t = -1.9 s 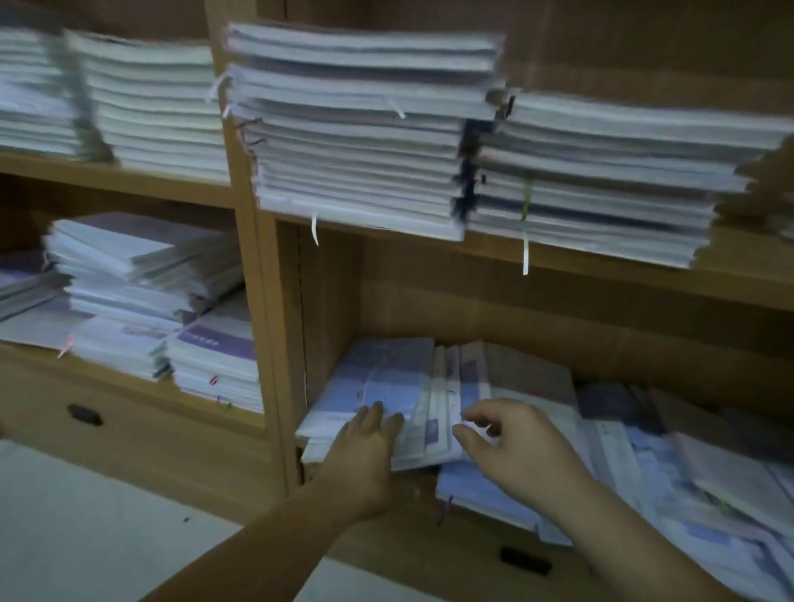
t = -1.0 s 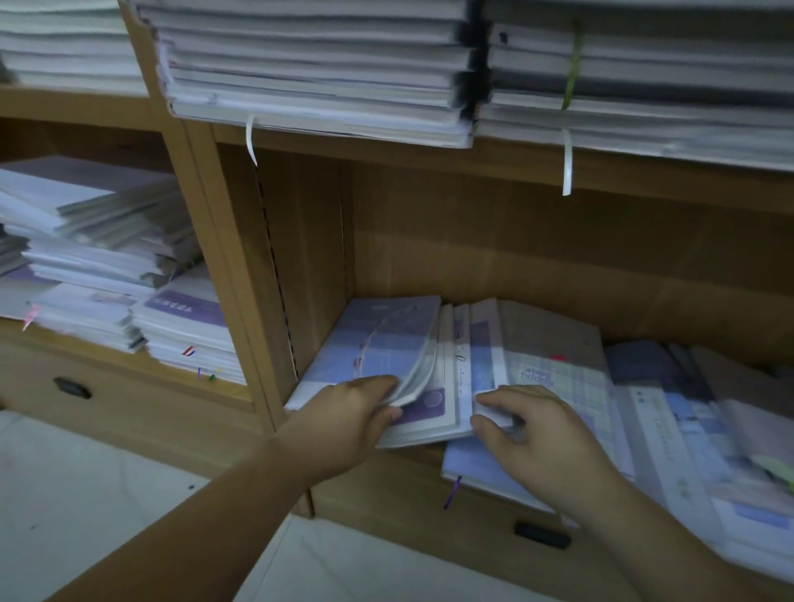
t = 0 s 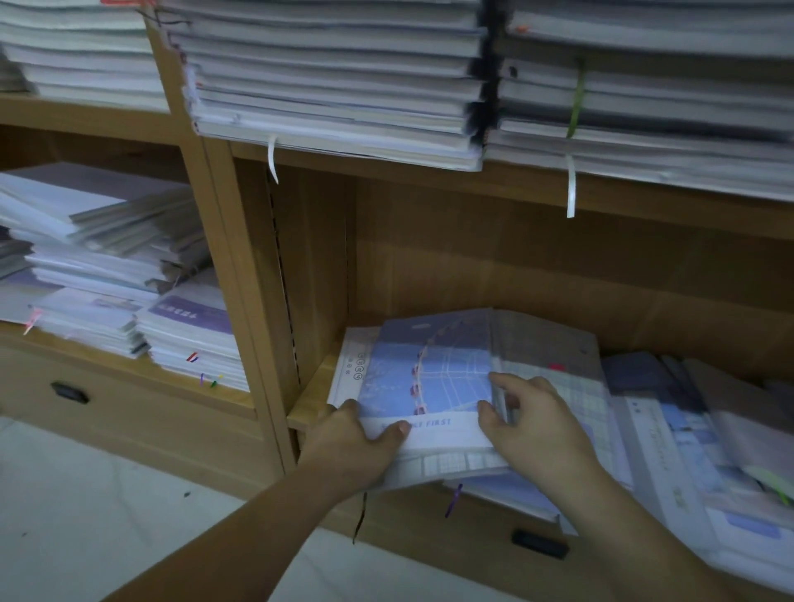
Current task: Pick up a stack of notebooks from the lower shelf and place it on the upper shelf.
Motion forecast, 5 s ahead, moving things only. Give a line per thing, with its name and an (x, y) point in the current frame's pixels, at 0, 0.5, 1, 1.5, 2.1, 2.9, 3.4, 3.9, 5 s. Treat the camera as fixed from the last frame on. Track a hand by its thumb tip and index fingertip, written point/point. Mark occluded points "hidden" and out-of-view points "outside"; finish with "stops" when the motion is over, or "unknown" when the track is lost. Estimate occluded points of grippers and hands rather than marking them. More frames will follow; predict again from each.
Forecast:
notebook stack with blue Ferris wheel cover: (428, 395) (426, 398) (415, 414) (437, 385) (526, 442) outside hidden hidden outside
left hand: (405, 422)/(364, 415) (387, 427)/(348, 416) (390, 453)/(362, 442) (389, 429)/(391, 394) (490, 464)/(431, 409) outside/(552, 554) unknown
right hand: (483, 399)/(491, 369) (473, 407)/(490, 374) (466, 412)/(481, 377) (489, 409)/(499, 378) (588, 452)/(618, 393) outside unknown

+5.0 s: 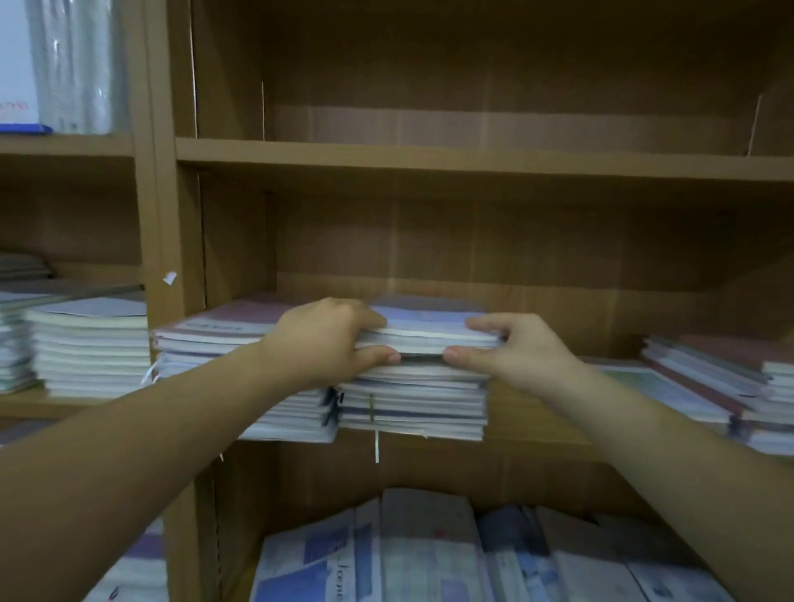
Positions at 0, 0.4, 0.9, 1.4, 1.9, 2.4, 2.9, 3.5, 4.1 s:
notebook stack with blue Ferris wheel cover: (422, 329) (418, 360) stops
notebook stack with beach scene cover: (320, 561) (320, 561) (320, 561) (307, 589) (378, 562) (421, 571) (433, 575) outside outside
left hand: (403, 353)/(385, 317) (416, 373)/(421, 355) outside outside outside/(402, 584) (371, 579)/(365, 569) (393, 580)/(376, 584) outside/(408, 590) outside
right hand: (439, 350)/(469, 320) (455, 362)/(470, 332) (421, 575)/(431, 579) outside/(413, 582) (455, 545)/(443, 536) (458, 588)/(464, 574) (459, 575)/(484, 548) (471, 588)/(486, 551) outside/(511, 599)

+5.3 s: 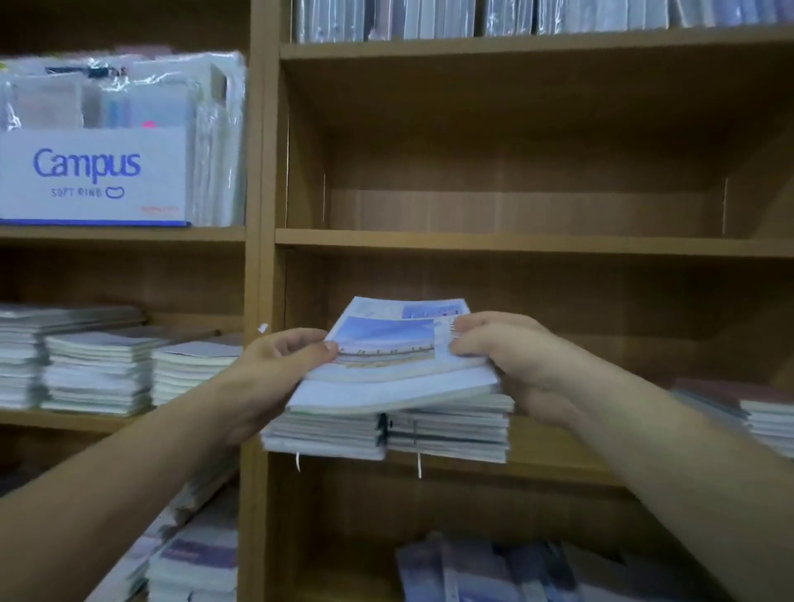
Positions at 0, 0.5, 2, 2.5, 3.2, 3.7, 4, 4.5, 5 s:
notebook stack with beach scene cover: (397, 357) (327, 348) (324, 354) stops
blue notebook stack with orange ribbon: (449, 571) (449, 571) (449, 571) (451, 567) (441, 576) (418, 575) (453, 568) (454, 580) outside
left hand: (339, 345)/(344, 344) (276, 305)/(267, 336) outside outside outside (385, 596)/(388, 599) (433, 568)/(429, 574) (446, 597)/(435, 591) outside
right hand: (451, 351)/(452, 328) (343, 346)/(367, 346) outside outside/(487, 597) outside (477, 597)/(482, 584) (479, 600)/(488, 584) (471, 595)/(483, 583) outside/(470, 588)

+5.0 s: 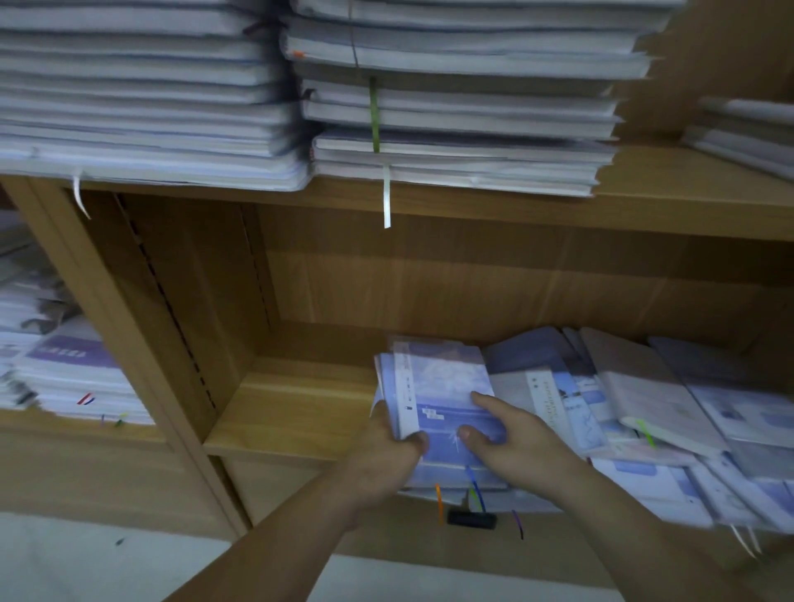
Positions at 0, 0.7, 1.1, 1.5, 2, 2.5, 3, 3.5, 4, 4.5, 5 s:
blue notebook stack with orange ribbon: (440, 412) (507, 459) (784, 439) outside outside outside outside stops
gray and blue notebook stack with red and purple ribbons: (449, 465) (449, 465) (449, 465) (449, 465) (449, 465) (449, 465) (449, 465) (442, 421) (426, 438) (452, 464) (443, 450)
left hand: (432, 429)/(418, 410) (463, 566)/(478, 489) unknown
right hand: (460, 424)/(469, 386) (597, 482)/(598, 394) unknown

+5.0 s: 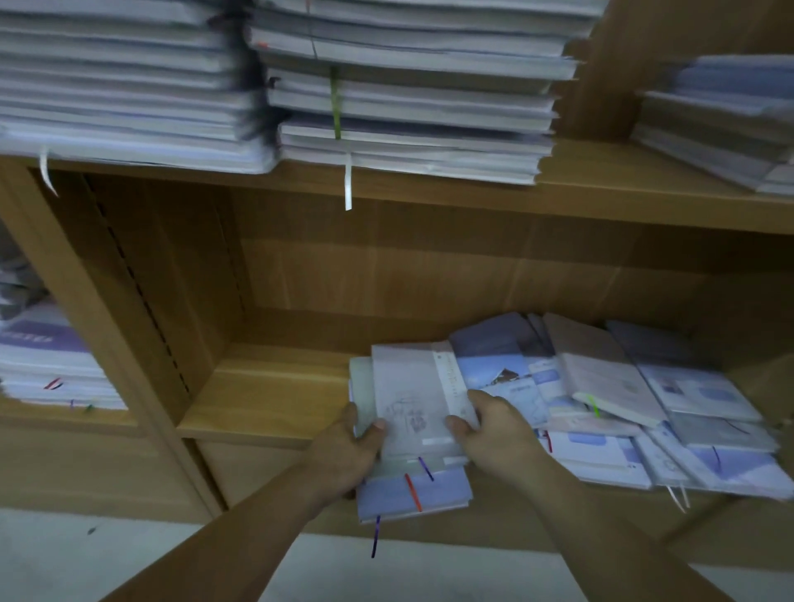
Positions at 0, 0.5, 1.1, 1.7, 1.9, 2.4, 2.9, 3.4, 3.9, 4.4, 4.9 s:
gray and blue notebook stack with red and purple ribbons: (412, 425) (413, 429) (536, 490) outside outside outside outside stops
notebook stack with pale pink cover and green ribbon: (602, 372) (602, 372) (602, 372) (602, 372) (602, 372) (602, 372) (602, 372) (602, 372) (595, 368) (579, 371) (587, 378)
left hand: (389, 416)/(369, 407) (387, 443)/(390, 412) (498, 549)/(450, 410) unknown
right hand: (449, 419)/(459, 411) (436, 430)/(443, 410) (587, 453)/(582, 420) unknown

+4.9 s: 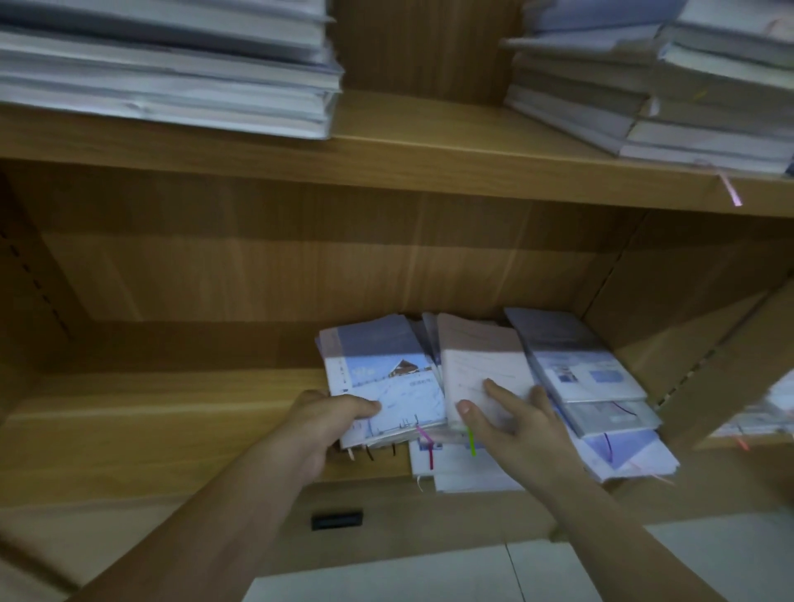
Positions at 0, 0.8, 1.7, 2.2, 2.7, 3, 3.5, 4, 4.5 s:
notebook stack with pale pink cover and green ribbon: (484, 372) (471, 402) (366, 405) (342, 402) (369, 434) (394, 493) outside outside outside
left hand: (383, 409)/(369, 402) (334, 440)/(314, 412) (318, 425)/(320, 426) (307, 421)/(316, 419) (289, 512)/(305, 441) outside/(304, 530) unknown
right hand: (462, 408)/(483, 383) (474, 418)/(506, 386) (384, 404)/(403, 403) (373, 391)/(380, 393) (411, 487)/(425, 362) outside/(508, 431) unknown

